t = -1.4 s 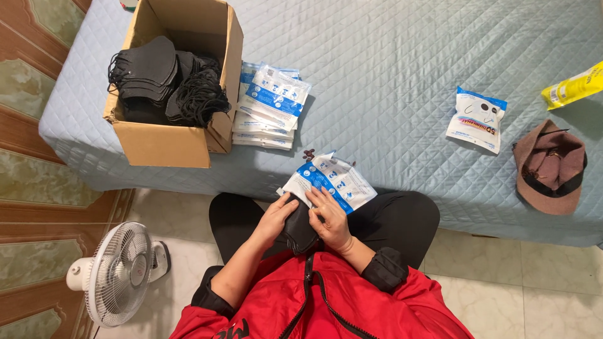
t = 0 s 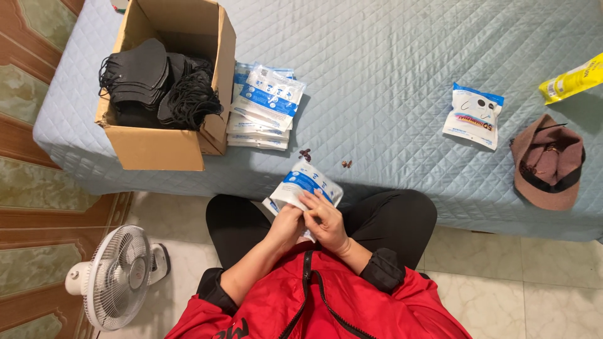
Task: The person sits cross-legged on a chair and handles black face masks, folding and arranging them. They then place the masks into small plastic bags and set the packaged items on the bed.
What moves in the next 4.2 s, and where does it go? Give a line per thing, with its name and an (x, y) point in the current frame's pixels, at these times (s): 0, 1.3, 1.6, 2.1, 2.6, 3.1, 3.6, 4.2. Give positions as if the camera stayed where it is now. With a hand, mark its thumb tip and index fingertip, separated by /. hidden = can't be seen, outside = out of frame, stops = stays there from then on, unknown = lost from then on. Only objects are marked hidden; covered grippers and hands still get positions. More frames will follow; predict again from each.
white and blue plastic mask bag: (306, 193) (323, 182) (394, 102) (416, 101) (417, 103) stops
left hand: (309, 208)/(311, 199) (277, 195)/(281, 185) (269, 198)/(275, 192) (278, 198)/(284, 192) (282, 204)/(288, 198) (290, 207)/(295, 201) (309, 215)/(316, 210) outside
right hand: (303, 213)/(304, 217) (350, 183)/(340, 181) (398, 118)/(404, 123) (411, 120)/(410, 124) (448, 133)/(438, 130) (459, 135)/(441, 139) (328, 175)/(338, 160) (342, 167)/(339, 164)

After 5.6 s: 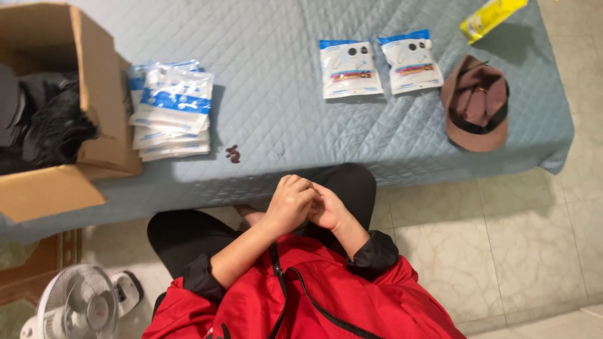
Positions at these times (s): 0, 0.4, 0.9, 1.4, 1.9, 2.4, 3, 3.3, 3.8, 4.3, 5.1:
thick stack of black masks: (8, 102) (8, 102) (8, 102) (8, 102) (8, 102) (61, 42) (66, 48) (40, 52) (203, 75) (313, 157) (317, 161)
left hand: (317, 195)/(316, 198) (292, 168)/(290, 159) (288, 172)/(290, 154) (296, 163)/(301, 145) (241, 115)/(249, 104) (65, 91)/(61, 43) (73, 73)/(68, 44) (14, 36)/(12, 58) (191, 105)/(183, 72) (295, 174)/(287, 145) (312, 172)/(304, 152)
right hand: (309, 180)/(309, 190) (367, 136)/(368, 146) (492, 55)/(493, 48) (514, 90)/(534, 66) (356, 119)/(354, 113) (335, 135)/(329, 131) (334, 138)/(330, 134) (334, 139)/(330, 134) (329, 139)/(332, 116) (318, 168)/(324, 149) (320, 166)/(321, 155)

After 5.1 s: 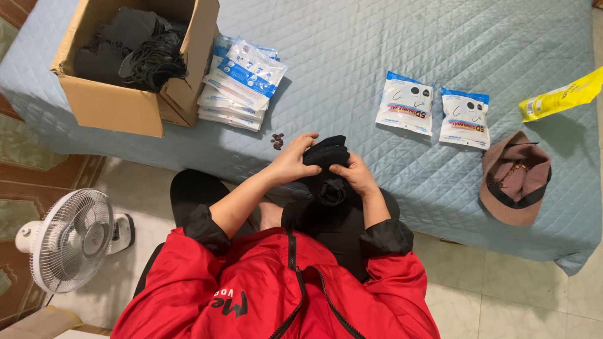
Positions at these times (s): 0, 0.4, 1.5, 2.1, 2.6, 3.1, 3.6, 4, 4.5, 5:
thick stack of black masks: (328, 158) (329, 161) (356, 146) (354, 149) (380, 140) (368, 141) (353, 146) stops
black face mask: hidden hidden hidden (375, 125) (371, 85) (344, 133) (340, 125) stops
left hand: (321, 171)/(314, 151) (321, 168)/(326, 150) (347, 154)/(357, 128) (341, 145)/(344, 140) (320, 111)/(327, 100) (315, 151)/(325, 144) (333, 126)/(326, 113) (337, 143)/(335, 128) (336, 140)/(334, 123) (331, 134)/(333, 131)
right hand: (328, 167)/(330, 156) (329, 167)/(331, 158) (364, 150)/(349, 146) (364, 151)/(356, 150) (398, 144)/(384, 140) (385, 144)/(373, 142) (369, 143)/(356, 146) (373, 142)/(357, 140) (365, 148)/(352, 145) (364, 149)/(356, 146)

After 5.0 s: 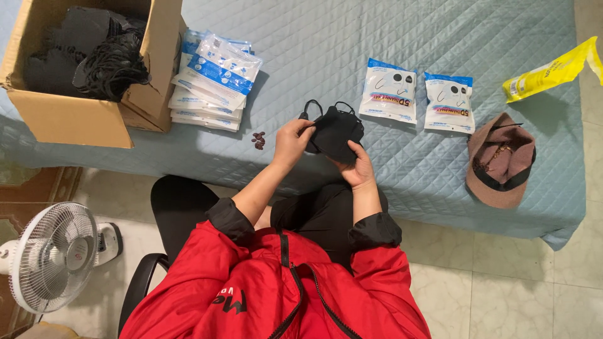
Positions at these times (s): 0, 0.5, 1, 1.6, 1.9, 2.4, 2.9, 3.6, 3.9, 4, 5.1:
thick stack of black masks: (339, 138) (370, 130) (362, 131) (360, 131) (359, 131) (358, 131) (356, 131) (351, 131) (346, 132) (344, 133) (341, 134)
black face mask: (334, 133) (313, 119) (312, 130) stops
left hand: (313, 127)/(315, 123) (295, 123)/(296, 117) (294, 131)/(294, 123) (303, 148)/(305, 125) (305, 152)/(310, 133) (308, 150)/(309, 135) (309, 149)/(309, 135) (309, 148)/(309, 134) (308, 138)/(307, 123) (315, 134)/(313, 118) (322, 139)/(317, 119)
right hand: (348, 140)/(341, 137) (378, 136)/(375, 135) (371, 136)/(368, 136) (369, 135)/(366, 136) (368, 136)/(365, 136) (368, 136)/(364, 136) (371, 135)/(364, 135) (365, 136)/(358, 136) (360, 136)/(353, 135) (357, 136)/(350, 136) (350, 137)/(345, 135)

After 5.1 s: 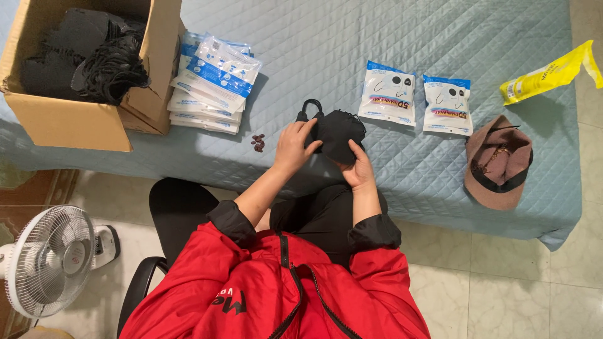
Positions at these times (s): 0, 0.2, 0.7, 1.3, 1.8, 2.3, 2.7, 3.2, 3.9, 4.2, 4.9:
thick stack of black masks: (339, 136) (339, 136) (341, 137) (371, 129) (363, 130) (361, 129) (360, 130) (359, 130) stops
black face mask: hidden hidden (334, 134) (314, 118) (311, 128) stops
left hand: (320, 141)/(315, 120) (319, 142)/(314, 125) (317, 140)/(317, 125) (294, 125)/(293, 115) (292, 133)/(292, 124) stops
right hand: (348, 139)/(343, 137) (347, 139)/(342, 137) (349, 138)/(343, 136) (382, 136)/(375, 134) (374, 136)/(369, 135) (374, 135)/(368, 134) (375, 136)/(367, 134) (374, 137)/(366, 133) (372, 137)/(363, 135) stops

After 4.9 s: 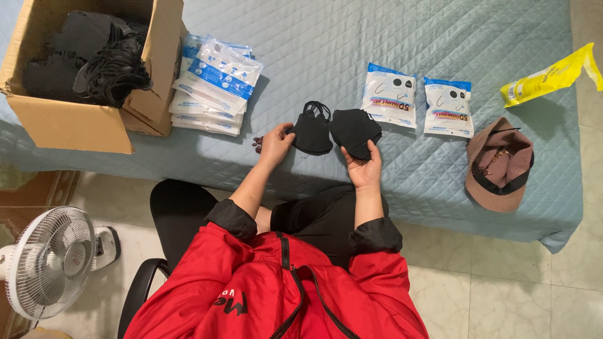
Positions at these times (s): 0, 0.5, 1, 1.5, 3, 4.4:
thick stack of black masks: (355, 133) (346, 133) (338, 135) (339, 139) (359, 133) (354, 133)
black face mask: hidden hidden hidden (332, 136) (312, 131) (312, 132)
left hand: (293, 136)/(292, 126) (293, 128)/(293, 121) (317, 134)/(312, 116) (313, 137)/(311, 128) (294, 132)/(295, 126) (294, 133)/(295, 127)
right hand: (369, 139)/(362, 138) (361, 139)/(354, 139) (351, 141)/(346, 140) (349, 140)/(344, 139) (370, 138)/(365, 137) (367, 139)/(361, 138)

